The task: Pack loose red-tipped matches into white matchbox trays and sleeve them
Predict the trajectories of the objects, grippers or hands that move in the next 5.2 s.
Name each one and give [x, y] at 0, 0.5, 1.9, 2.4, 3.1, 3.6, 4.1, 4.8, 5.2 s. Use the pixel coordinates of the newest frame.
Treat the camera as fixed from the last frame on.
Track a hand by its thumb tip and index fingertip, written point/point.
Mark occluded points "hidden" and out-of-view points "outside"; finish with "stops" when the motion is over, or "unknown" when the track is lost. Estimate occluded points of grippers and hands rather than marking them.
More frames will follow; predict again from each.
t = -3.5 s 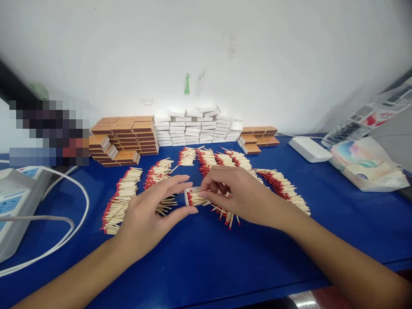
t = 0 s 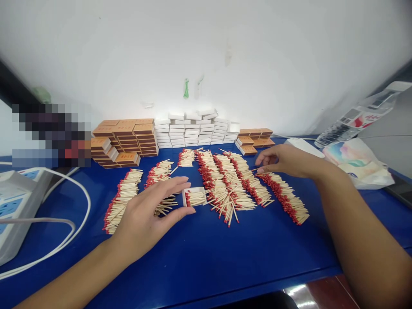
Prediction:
small bunch of red-tipped matches: [259, 168] [260, 168] [258, 163] [199, 189] hidden hidden hidden hidden hidden
small bunch of red-tipped matches: hidden hidden hidden hidden [263, 173] [263, 168] [263, 165] [260, 164] [259, 163]
right hand: [254, 172]/[259, 168] [262, 170]/[267, 170] [253, 163]/[261, 166] [201, 189]/[204, 193] [261, 161]/[265, 163] [262, 167]/[265, 169] [265, 165]/[269, 168] [259, 164]/[263, 166] [255, 164]/[261, 165]

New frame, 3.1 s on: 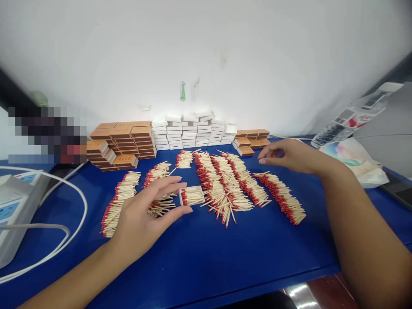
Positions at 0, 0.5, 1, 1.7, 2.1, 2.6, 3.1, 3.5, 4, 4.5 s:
small bunch of red-tipped matches: [261, 174] [260, 169] [260, 166] [257, 165] [256, 164] [234, 155] hidden hidden hidden hidden
small bunch of red-tipped matches: hidden hidden hidden [260, 171] [260, 171] [260, 170] [260, 169] [260, 169] [255, 165] [193, 193]
right hand: [258, 162]/[262, 164] [259, 168]/[263, 170] [263, 166]/[267, 169] [257, 166]/[261, 167] [253, 166]/[259, 166] [233, 158]/[238, 164] [215, 174]/[216, 178] [259, 167]/[264, 168] [250, 165]/[257, 168] [193, 193]/[197, 199]

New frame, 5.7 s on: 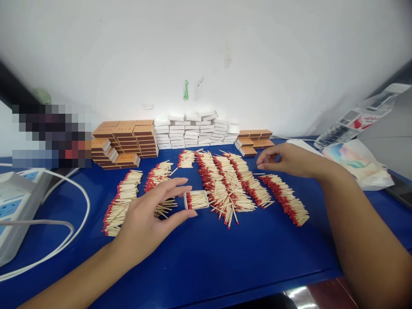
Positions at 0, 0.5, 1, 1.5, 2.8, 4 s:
small bunch of red-tipped matches: [261, 175] [262, 174] [261, 172] [262, 171] [247, 161] hidden
right hand: [256, 165]/[260, 167] [257, 174]/[261, 172] [258, 173]/[263, 173] [264, 170]/[268, 173] [242, 165]/[248, 170] [265, 173]/[267, 172]

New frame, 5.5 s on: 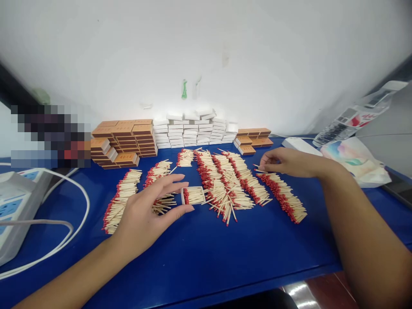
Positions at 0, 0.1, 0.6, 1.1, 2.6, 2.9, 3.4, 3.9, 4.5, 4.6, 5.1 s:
small bunch of red-tipped matches: hidden hidden hidden hidden hidden [262, 175] [262, 175] [260, 172] [257, 167] [257, 165] [260, 165]
right hand: [257, 171]/[263, 174] [258, 171]/[264, 174] [257, 172]/[263, 172] [257, 172]/[262, 172] [223, 160]/[224, 166] [261, 164]/[265, 164] [259, 175]/[263, 172] [254, 173]/[261, 170] [255, 172]/[264, 171] [255, 171]/[265, 170] [264, 165]/[270, 169]

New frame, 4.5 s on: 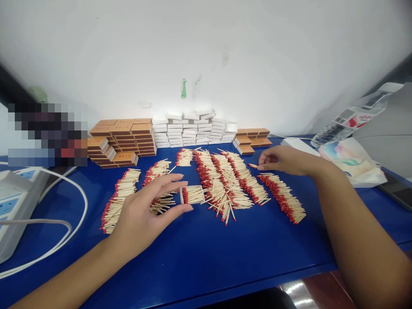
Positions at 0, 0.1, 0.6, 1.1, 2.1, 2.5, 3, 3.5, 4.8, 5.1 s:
small bunch of red-tipped matches: [257, 167] [257, 164] [259, 164] [257, 164] [256, 160] [256, 162] [226, 157] [196, 191] [195, 193] [195, 194]
right hand: [254, 171]/[263, 170] [255, 170]/[265, 169] [263, 164]/[270, 168] [258, 163]/[261, 165] [256, 159]/[261, 163] [255, 163]/[260, 166] [229, 164]/[233, 169] [202, 196]/[204, 199] [197, 195]/[201, 199] [197, 195]/[201, 198]

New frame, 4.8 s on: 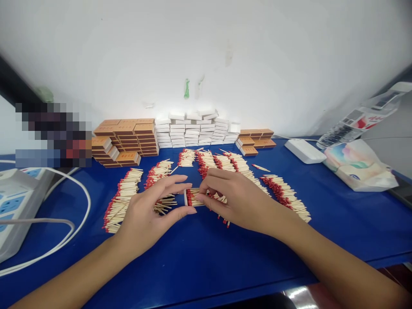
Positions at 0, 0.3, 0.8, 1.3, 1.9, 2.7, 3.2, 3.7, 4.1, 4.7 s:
small bunch of red-tipped matches: [261, 167] [261, 167] [261, 167] [261, 167] [261, 168] [260, 167] [198, 186] [197, 195] hidden hidden
right hand: [199, 196]/[203, 200] [199, 196]/[203, 199] [200, 192]/[203, 195] [250, 159]/[257, 162] [259, 166]/[262, 168] [254, 167]/[261, 170] [203, 186]/[208, 189] [203, 194]/[205, 197] [209, 187]/[212, 190] [256, 174]/[268, 174]

